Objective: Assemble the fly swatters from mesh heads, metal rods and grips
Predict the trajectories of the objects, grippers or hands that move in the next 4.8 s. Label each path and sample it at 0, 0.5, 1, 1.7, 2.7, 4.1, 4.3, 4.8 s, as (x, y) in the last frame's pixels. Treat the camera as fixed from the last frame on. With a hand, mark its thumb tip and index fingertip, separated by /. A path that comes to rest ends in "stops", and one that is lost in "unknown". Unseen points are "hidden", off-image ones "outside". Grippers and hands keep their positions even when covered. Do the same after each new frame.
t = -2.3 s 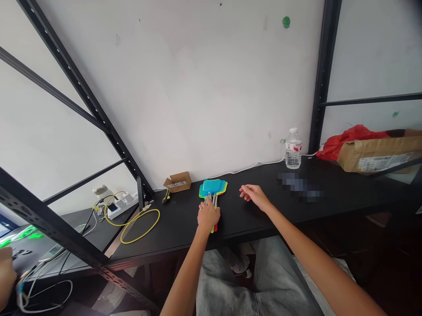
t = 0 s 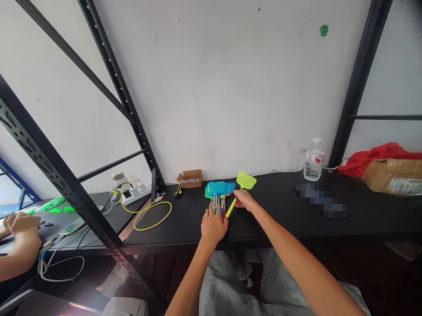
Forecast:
lime green fly swatter: (238, 195) (254, 191) (256, 191) (254, 196) stops
bunch of colourful fly swatters: (218, 200) (201, 201) (194, 205) stops
left hand: (226, 219)/(219, 205) (203, 218)/(200, 208) (247, 206)/(243, 202) (249, 204)/(249, 212) (247, 205)/(246, 214) (247, 201)/(245, 203) (243, 203)/(242, 204) (239, 205)/(238, 206)
right hand: (229, 196)/(231, 196) (251, 186)/(249, 193) (255, 186)/(248, 193) (256, 186)/(251, 192) (259, 187)/(260, 188) (258, 186)/(255, 193) (262, 185)/(258, 191) (268, 183)/(264, 188)

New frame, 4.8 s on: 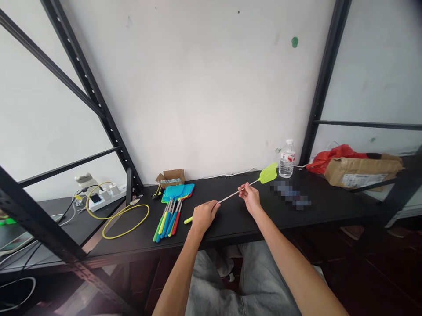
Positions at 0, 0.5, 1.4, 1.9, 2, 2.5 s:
lime green fly swatter: (233, 194) (238, 192) (238, 188) (239, 187) (240, 188) (247, 188)
right hand: (246, 182)/(243, 187) (226, 199)/(224, 201) (233, 189)/(229, 194) (239, 185)/(235, 189) (240, 184)/(237, 188) (252, 181)/(250, 184)

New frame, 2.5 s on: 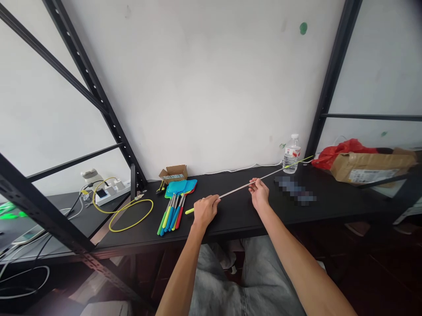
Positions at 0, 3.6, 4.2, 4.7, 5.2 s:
lime green fly swatter: (250, 183) (230, 183) (239, 178) (223, 183) (227, 178)
left hand: (218, 199)/(219, 198) (204, 193)/(208, 189) (211, 193)/(211, 193) (201, 194)/(205, 192) (201, 193)/(204, 192)

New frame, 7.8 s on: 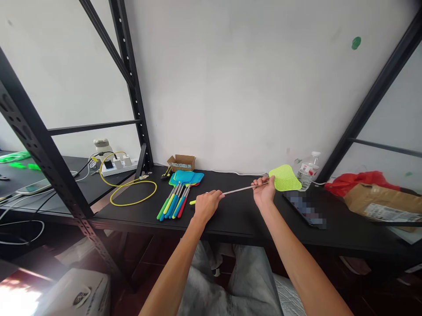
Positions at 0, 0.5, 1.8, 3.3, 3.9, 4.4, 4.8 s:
lime green fly swatter: (247, 188) (242, 190) (236, 191) (257, 188) (260, 195) (262, 196) (264, 197)
right hand: (274, 175)/(265, 181) (266, 178)/(256, 184) (248, 181)/(239, 189) (256, 185)/(251, 185) (259, 192)/(258, 197) (262, 195)/(261, 197) (244, 192)/(244, 187)

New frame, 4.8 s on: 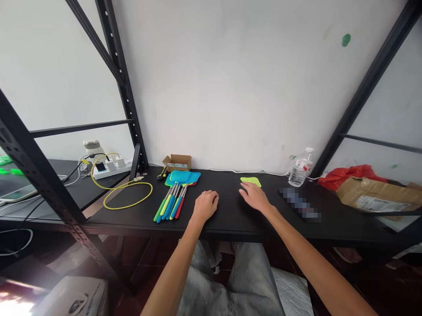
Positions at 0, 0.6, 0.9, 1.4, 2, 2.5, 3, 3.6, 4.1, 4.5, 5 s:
blue fly swatter: hidden hidden hidden (179, 185) (216, 180) (224, 184) (227, 187) (226, 188) (229, 187) stops
left hand: (217, 197)/(218, 199) (216, 196)/(218, 198) (207, 191)/(207, 193) (184, 193)/(179, 195) (210, 187)/(206, 186) (218, 191)/(218, 188) (222, 193)/(221, 191) (219, 192)/(218, 194) (218, 191)/(217, 193) (216, 190)/(216, 191) (209, 190)/(211, 189)
right hand: (242, 190)/(241, 185) (206, 311)/(191, 274) outside/(208, 281) (229, 305)/(221, 274) (235, 248)/(225, 244) (232, 180)/(227, 181) (232, 183)/(230, 184) (234, 183)/(232, 184) (239, 181)/(237, 182) (244, 180)/(241, 182) (249, 180)/(246, 182)

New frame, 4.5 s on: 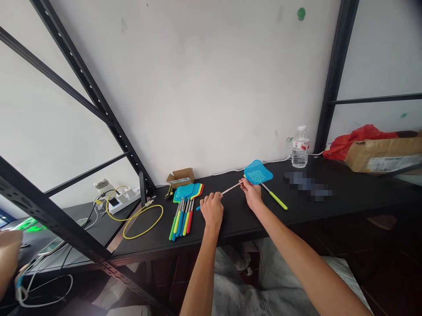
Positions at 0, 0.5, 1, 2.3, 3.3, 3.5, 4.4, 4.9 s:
blue fly swatter: (234, 187) (234, 186) (237, 186) (238, 186) (242, 184) (245, 184) stops
left hand: (220, 195)/(220, 196) (213, 197)/(216, 195) (212, 198)/(215, 194) (226, 198)/(225, 195) stops
right hand: (243, 178)/(243, 180) (248, 176)/(247, 179) (257, 174)/(254, 179) (230, 189)/(228, 193) (245, 177)/(241, 184) (250, 175)/(245, 183) (231, 191)/(228, 195) (233, 187)/(230, 192)

